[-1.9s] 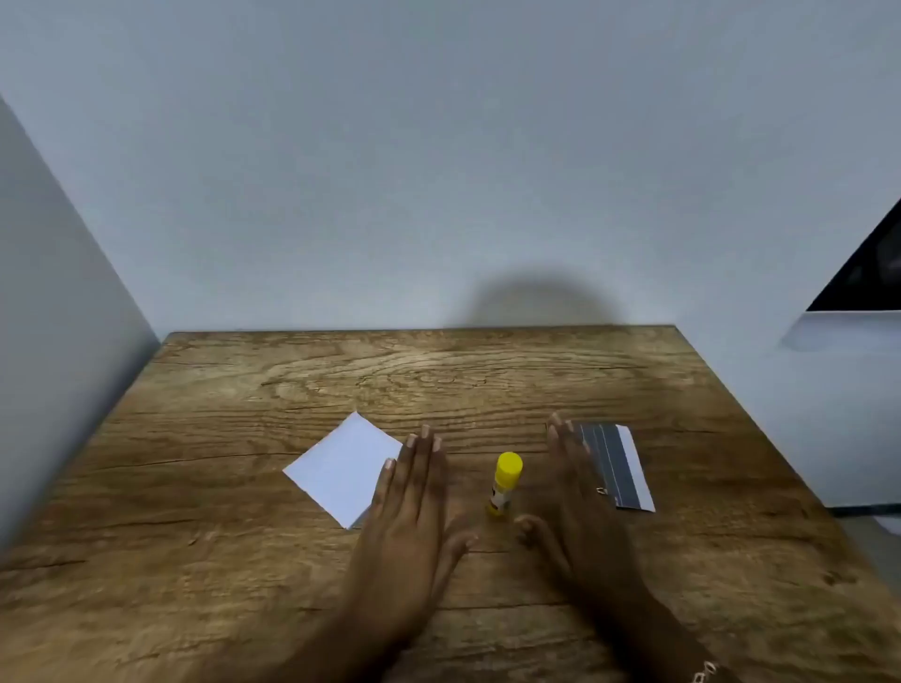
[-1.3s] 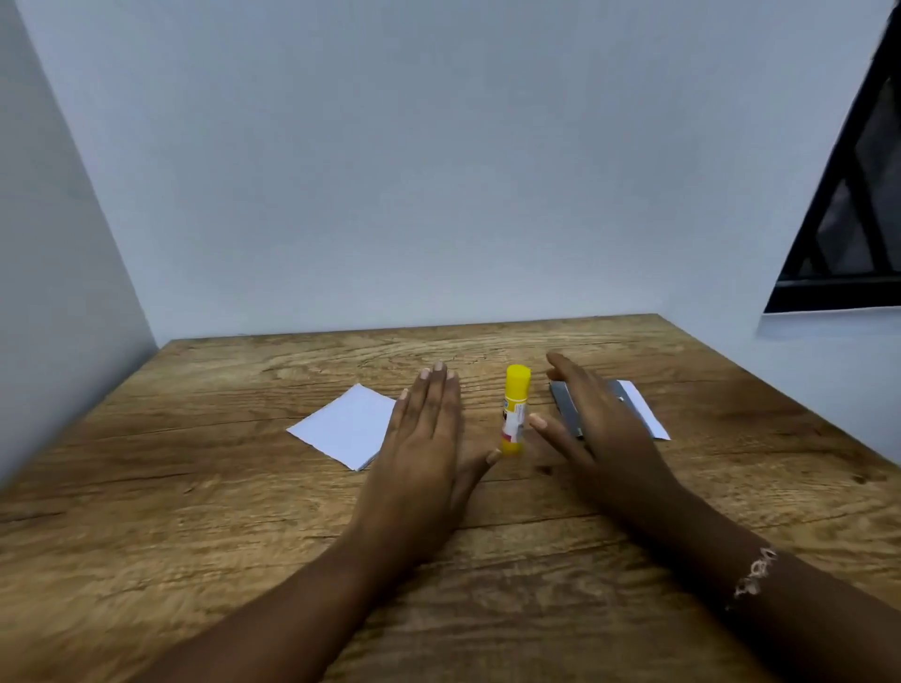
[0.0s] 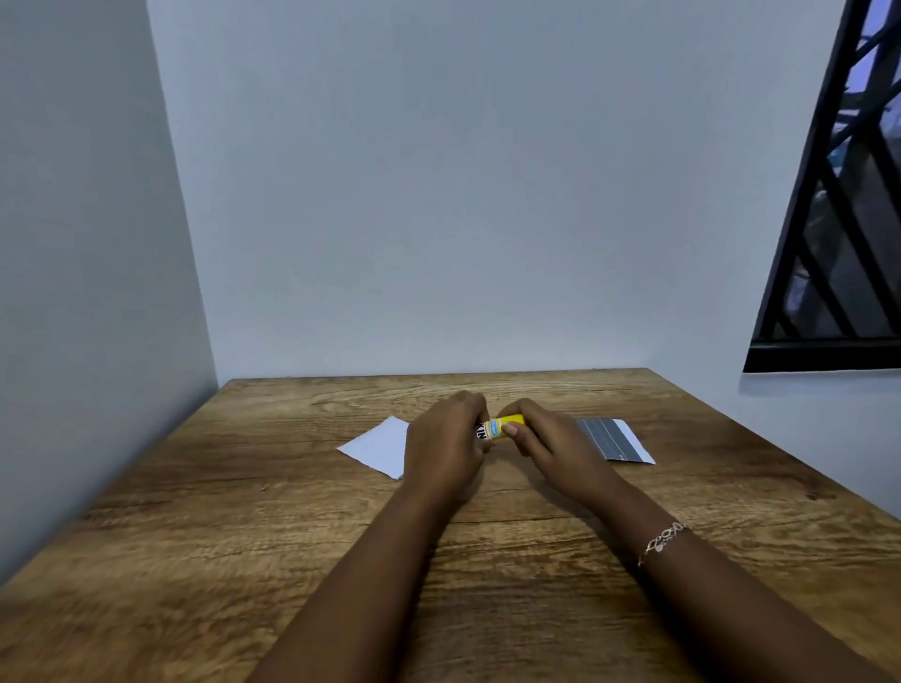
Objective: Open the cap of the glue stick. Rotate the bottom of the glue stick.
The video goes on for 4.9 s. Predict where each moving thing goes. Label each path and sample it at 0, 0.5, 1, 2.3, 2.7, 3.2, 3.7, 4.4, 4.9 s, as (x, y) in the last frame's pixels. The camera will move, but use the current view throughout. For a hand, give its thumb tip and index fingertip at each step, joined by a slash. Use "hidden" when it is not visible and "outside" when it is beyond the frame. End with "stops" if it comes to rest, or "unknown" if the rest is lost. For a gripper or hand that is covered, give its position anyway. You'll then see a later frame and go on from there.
white and yellow glue stick: (487, 430) (485, 436) (492, 440) (486, 431) (475, 409) (483, 406) (489, 403) (491, 402) (496, 405)
yellow glue cap: (512, 423) (514, 429) (521, 440) (604, 472) stops
left hand: (494, 433)/(483, 424) (494, 442)/(480, 427) (499, 443)/(494, 425) (503, 441)/(476, 432) (496, 407)/(465, 407) (497, 411)/(475, 410) (503, 412)/(483, 409) (503, 408)/(494, 406) (507, 411)/(496, 404)
right hand: (501, 422)/(497, 421) (500, 427)/(495, 415) (503, 434)/(505, 422) (599, 494)/(590, 461) (477, 467)/(479, 438) (478, 441)/(473, 435) (477, 443)/(475, 425) stops

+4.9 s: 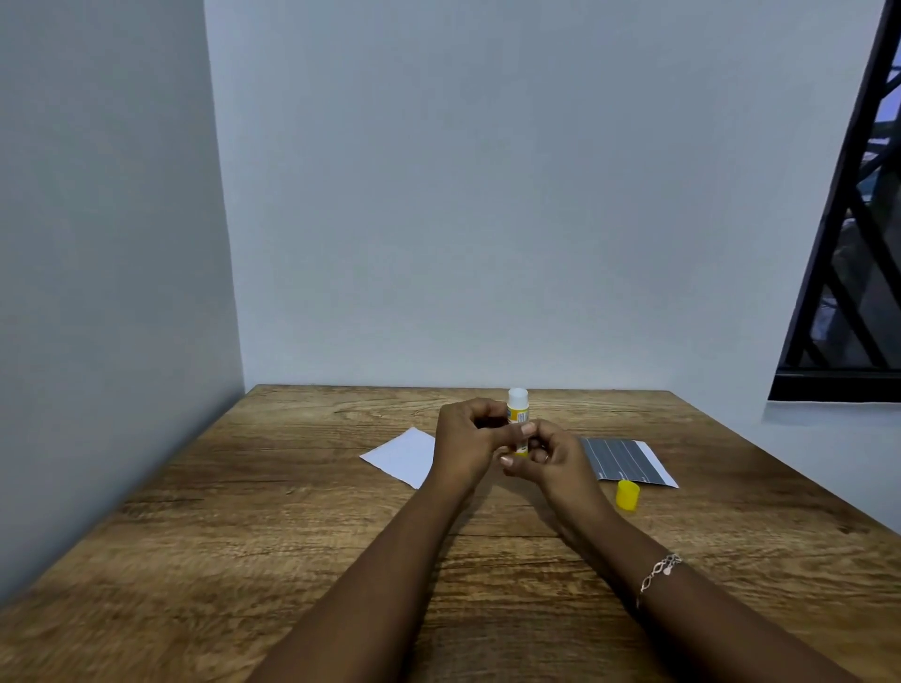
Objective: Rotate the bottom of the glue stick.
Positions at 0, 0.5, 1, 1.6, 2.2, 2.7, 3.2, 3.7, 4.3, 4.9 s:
right hand: (498, 461)/(500, 438) (495, 453)/(490, 424) (509, 440)/(490, 424) (510, 442)/(492, 425) (506, 448)/(493, 424) (506, 454)/(494, 437) (504, 455)/(500, 437) stops

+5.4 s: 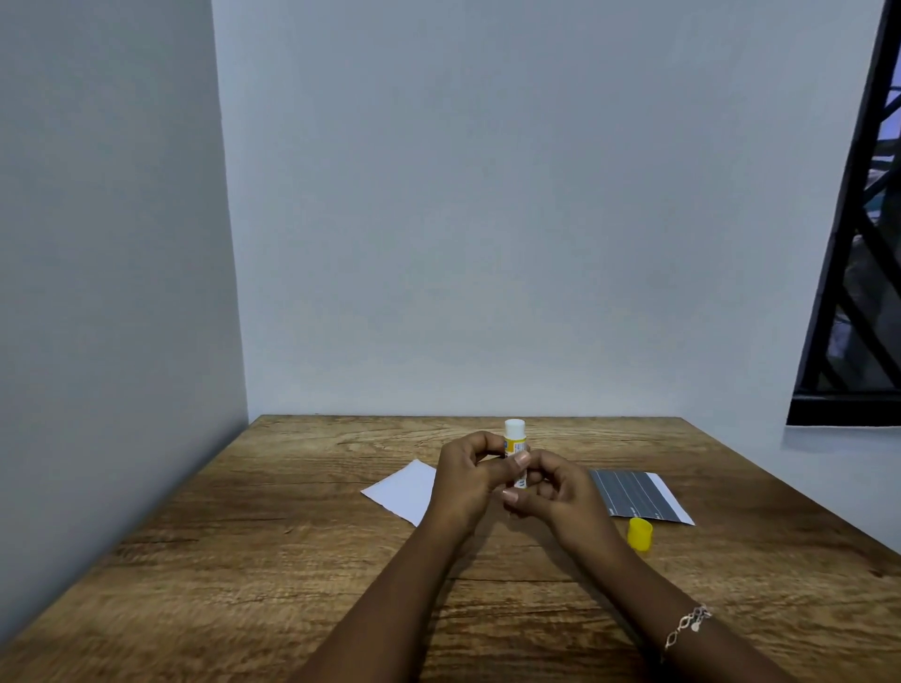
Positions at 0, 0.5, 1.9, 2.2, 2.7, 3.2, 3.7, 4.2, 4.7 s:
white and yellow glue stick: (517, 455) (510, 454) (509, 446) (514, 448) (509, 447) (505, 441) (507, 441) (513, 447) (437, 464)
left hand: (528, 456)/(524, 454) (521, 455)/(519, 452) (516, 445)/(523, 438) (523, 453)/(521, 443) (523, 451)/(516, 444) (514, 439)/(523, 439) (514, 439)/(528, 437) (507, 436)/(519, 441) (361, 470)/(358, 472)
right hand: (502, 496)/(503, 476) (494, 496)/(495, 467) (502, 480)/(491, 450) (495, 490)/(495, 463) (486, 499)/(486, 452) (496, 481)/(485, 447) (503, 478)/(490, 451) (506, 460)/(488, 453) (439, 473)/(430, 478)

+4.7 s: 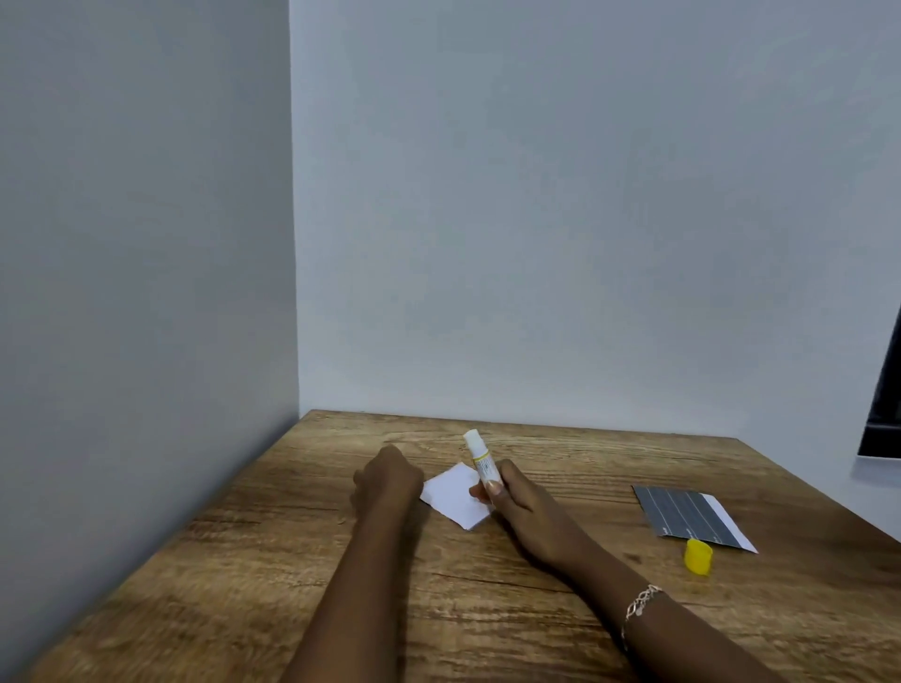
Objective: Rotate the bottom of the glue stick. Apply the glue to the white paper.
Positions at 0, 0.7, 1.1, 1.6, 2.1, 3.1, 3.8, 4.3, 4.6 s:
white and yellow glue stick: (486, 468) (481, 471) (522, 452) (628, 454) (557, 447) (505, 489) (514, 490) (540, 492) (557, 492)
white paper square: (456, 496) (458, 499) (481, 505) (542, 559) (514, 552) (501, 552) stops
left hand: (409, 469)/(405, 470) (444, 492)/(418, 474) (453, 492)/(442, 480) (508, 531)/(511, 515) (584, 585)/(579, 549) (579, 569)/(569, 559) (580, 569)/(567, 556) (576, 571)/(561, 545) (580, 567)/(566, 534)
right hand: (488, 477)/(478, 482) (482, 484)/(478, 491) (522, 461)/(508, 469) (617, 455)/(624, 440) (547, 444)/(535, 444) (489, 497)/(487, 498) (500, 500)/(497, 500) (526, 501)/(522, 499) (543, 502)/(539, 499)

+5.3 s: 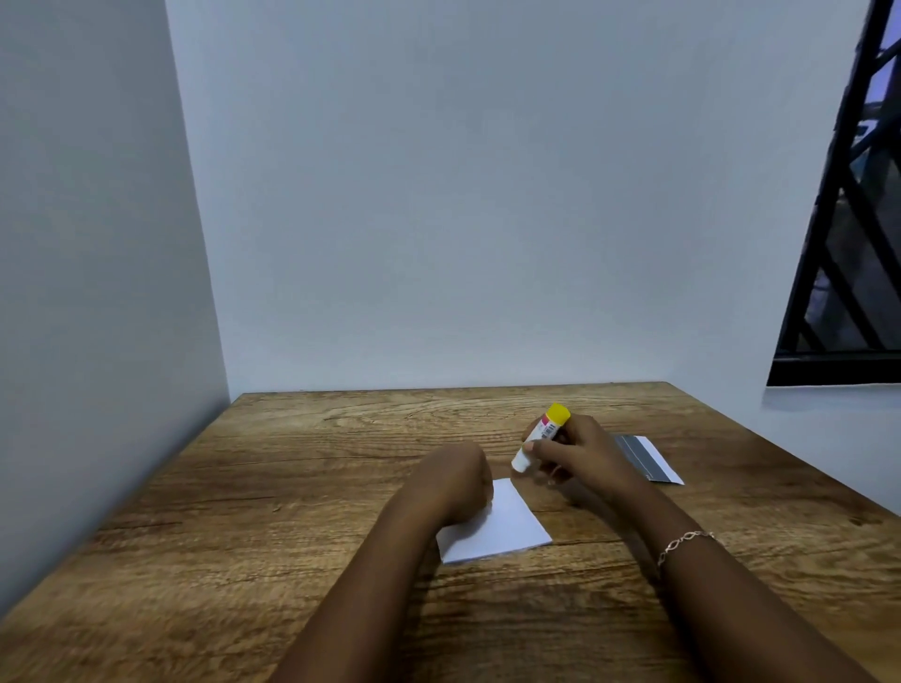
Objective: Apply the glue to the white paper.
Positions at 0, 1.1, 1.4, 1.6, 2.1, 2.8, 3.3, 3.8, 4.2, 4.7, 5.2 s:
white and yellow glue stick: (541, 438) (532, 461) (539, 471) (542, 476) (548, 486) (553, 465) (533, 454) (523, 456) (527, 465) (524, 480) (524, 492)
white paper square: (494, 522) (493, 525) (492, 524) (491, 522) (492, 522) (492, 519) (479, 517) (482, 519) (480, 519) stops
left hand: (479, 494)/(483, 491) (486, 489)/(492, 490) (481, 488)/(492, 492) (481, 485)/(490, 489) (499, 464)/(493, 459) (468, 470)/(453, 468) (479, 488)/(467, 472) (482, 497)/(466, 478) (482, 496)/(466, 481) (483, 496)/(465, 480) (491, 495)/(476, 471)
right hand: (525, 443)/(526, 440) (517, 473)/(527, 475) (524, 482)/(534, 481) (527, 487)/(538, 484) (538, 494)/(544, 490) (539, 473)/(543, 479) (519, 460)/(517, 457) (509, 462)/(508, 462) (509, 471)/(511, 471) (506, 490)/(517, 494) (506, 494)/(525, 506)

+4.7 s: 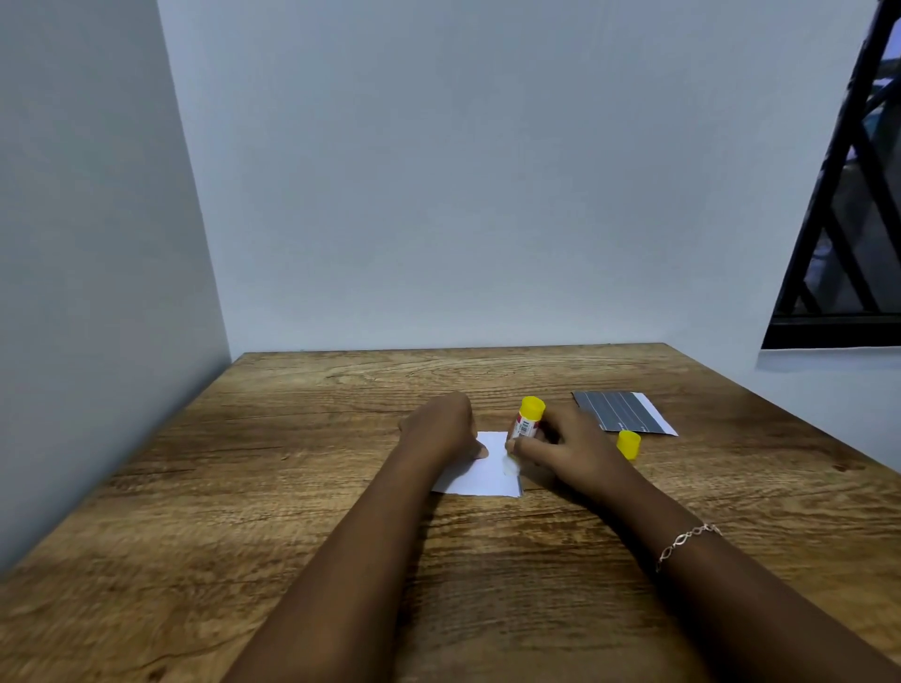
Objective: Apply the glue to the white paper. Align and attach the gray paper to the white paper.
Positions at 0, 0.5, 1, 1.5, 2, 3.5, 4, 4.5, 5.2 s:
white and yellow glue stick: (525, 430) (525, 439) (540, 418) (529, 413) (512, 420) (508, 407) (572, 373) (660, 408) (661, 420)
white paper square: (480, 468) (475, 468) (481, 473) (454, 469) stops
left hand: (485, 447)/(467, 432) (493, 445)/(478, 423) (489, 445)/(466, 432) (458, 434)/(449, 423) (462, 443)/(450, 427) (460, 444)/(447, 424) (461, 444)/(452, 431) stops
right hand: (507, 439)/(518, 443) (508, 442)/(526, 452) (522, 418)/(534, 431) (512, 415)/(515, 420) (498, 425)/(496, 420) (495, 418)/(488, 409) (563, 377)/(553, 354) (644, 418)/(641, 393) (725, 354)/(686, 380)

